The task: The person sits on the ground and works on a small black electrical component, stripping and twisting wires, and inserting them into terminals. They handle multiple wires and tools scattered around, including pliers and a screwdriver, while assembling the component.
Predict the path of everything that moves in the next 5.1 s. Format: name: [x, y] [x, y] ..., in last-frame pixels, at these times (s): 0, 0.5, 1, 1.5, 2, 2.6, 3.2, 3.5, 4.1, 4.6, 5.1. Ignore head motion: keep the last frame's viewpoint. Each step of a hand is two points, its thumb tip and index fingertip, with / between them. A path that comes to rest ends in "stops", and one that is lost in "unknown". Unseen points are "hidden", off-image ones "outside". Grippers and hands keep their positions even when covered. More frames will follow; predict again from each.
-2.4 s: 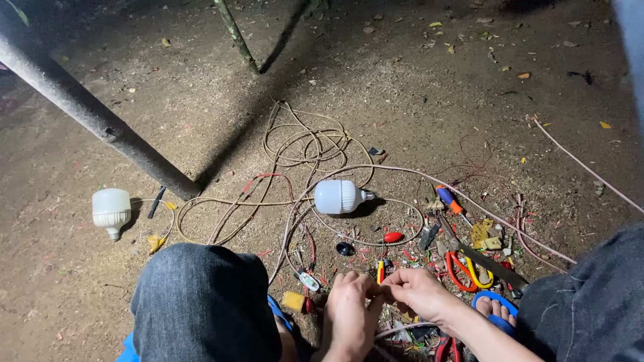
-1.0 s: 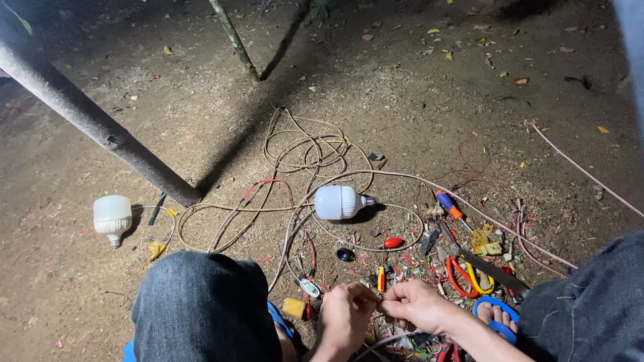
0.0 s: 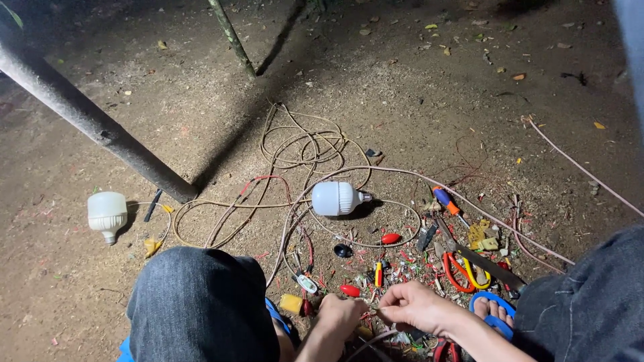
pink cable with red and green wire ends: [375, 308] [376, 307] [388, 265] [392, 251] [390, 247] [392, 248] [385, 251] [382, 251] [383, 255] [379, 258] [374, 262]
left hand: [334, 305]/[339, 307] [364, 301]/[362, 308] [348, 254]/[358, 271] [376, 256]/[382, 251] [385, 247]/[381, 245] [384, 246]/[385, 244] [380, 249]/[376, 249] [376, 252]/[371, 252] [369, 253]/[374, 250] [369, 255]/[375, 255] [359, 258]/[368, 260]
right hand: [386, 316]/[382, 314] [386, 310]/[384, 310] [393, 274]/[390, 272] [398, 259]/[398, 257] [391, 255]/[396, 253] [391, 254]/[396, 254] [384, 256]/[393, 254] [386, 259]/[391, 256] [391, 260]/[386, 268] [383, 267]/[382, 267] [381, 270]/[380, 270]

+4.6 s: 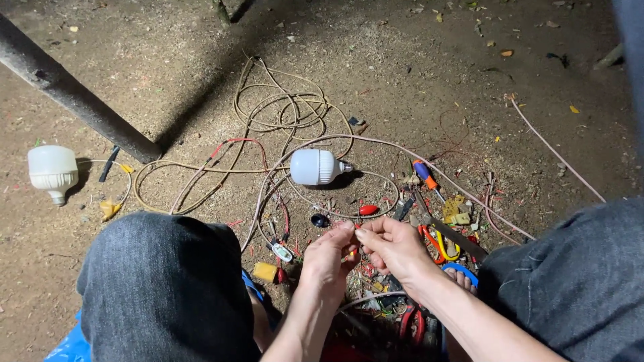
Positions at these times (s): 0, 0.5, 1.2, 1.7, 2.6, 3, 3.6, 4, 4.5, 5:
pink cable with red and green wire ends: [357, 228] [351, 233] [386, 210] [380, 216] [359, 218] [370, 190] [364, 206] [365, 209] [360, 206] [357, 207]
black round bulb socket: hidden hidden [312, 270] [312, 270] [339, 219] [345, 197] [340, 211] [342, 213] [337, 205] [335, 203]
left hand: [347, 225]/[353, 225] [336, 228]/[345, 230] [319, 291]/[324, 294] [301, 291]/[304, 295] [323, 218]/[328, 234] [329, 191]/[343, 204] [321, 205]/[336, 217] [323, 208]/[339, 218] [325, 202]/[338, 214] [324, 199]/[341, 207]
right hand: [361, 237]/[360, 237] [358, 241]/[357, 240] [388, 219]/[388, 218] [383, 224]/[381, 225] [363, 225]/[362, 228] [378, 194]/[374, 205] [370, 213]/[367, 217] [370, 216]/[368, 214] [365, 213]/[362, 210] [362, 215]/[359, 212]

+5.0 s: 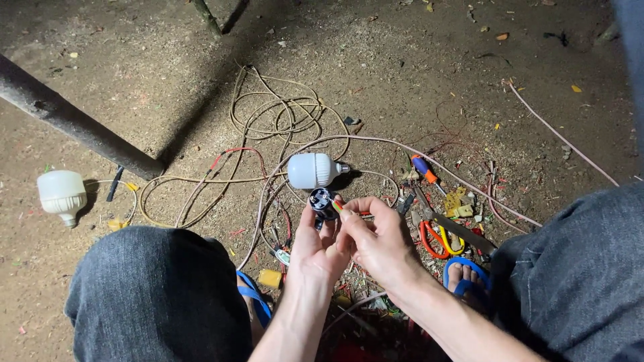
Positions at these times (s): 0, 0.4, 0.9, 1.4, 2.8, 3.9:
black round bulb socket: [322, 203] [325, 203] [325, 205] [326, 205] [329, 205] [333, 211]

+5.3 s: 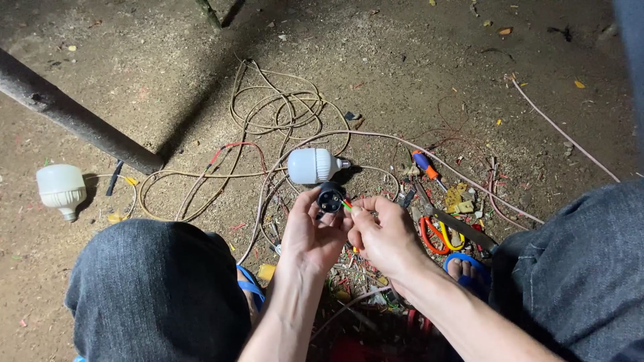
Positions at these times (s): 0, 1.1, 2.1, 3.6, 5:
black round bulb socket: [331, 198] [334, 215] [339, 213] [336, 218] [338, 202]
left hand: [315, 191]/[322, 198] [316, 190]/[335, 216] [324, 195]/[334, 213] [319, 191]/[337, 220] [341, 198]/[336, 206]
right hand: [355, 210]/[348, 211] [356, 218]/[350, 224] [358, 215]/[353, 217] [352, 213]/[339, 218] [360, 210]/[350, 207]

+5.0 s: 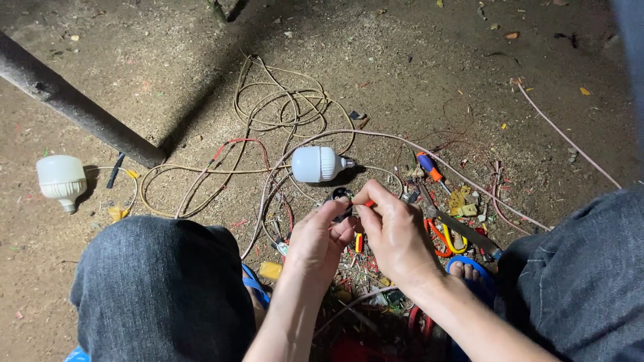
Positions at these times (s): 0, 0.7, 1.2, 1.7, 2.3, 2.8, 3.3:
pink cable with red and green wire ends: [362, 204] [352, 196] [354, 198] [356, 201] [364, 198] stops
black round bulb socket: [340, 201] [338, 194] [343, 195] [346, 199] [351, 196] stops
left hand: [344, 198]/[338, 205] [342, 196]/[334, 196] [346, 199]/[339, 196] [352, 200]/[345, 199] [359, 199]/[350, 197] stops
right hand: [364, 210]/[353, 207] [354, 195]/[360, 206] [351, 199]/[353, 206] [349, 198]/[356, 206] [357, 201]/[360, 206] [363, 201]/[362, 209] [359, 200]/[372, 204]

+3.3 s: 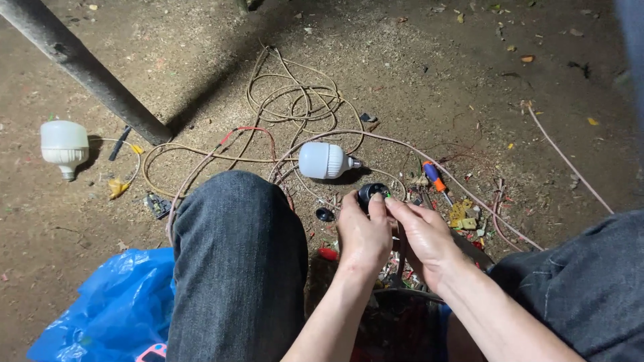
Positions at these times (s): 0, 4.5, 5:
pink cable with red and green wire ends: [388, 197] [398, 214] [395, 221]
black round bulb socket: [373, 196] [384, 215] [382, 221]
right hand: [383, 196]/[389, 203] [399, 221]/[394, 226] [396, 225]/[389, 229]

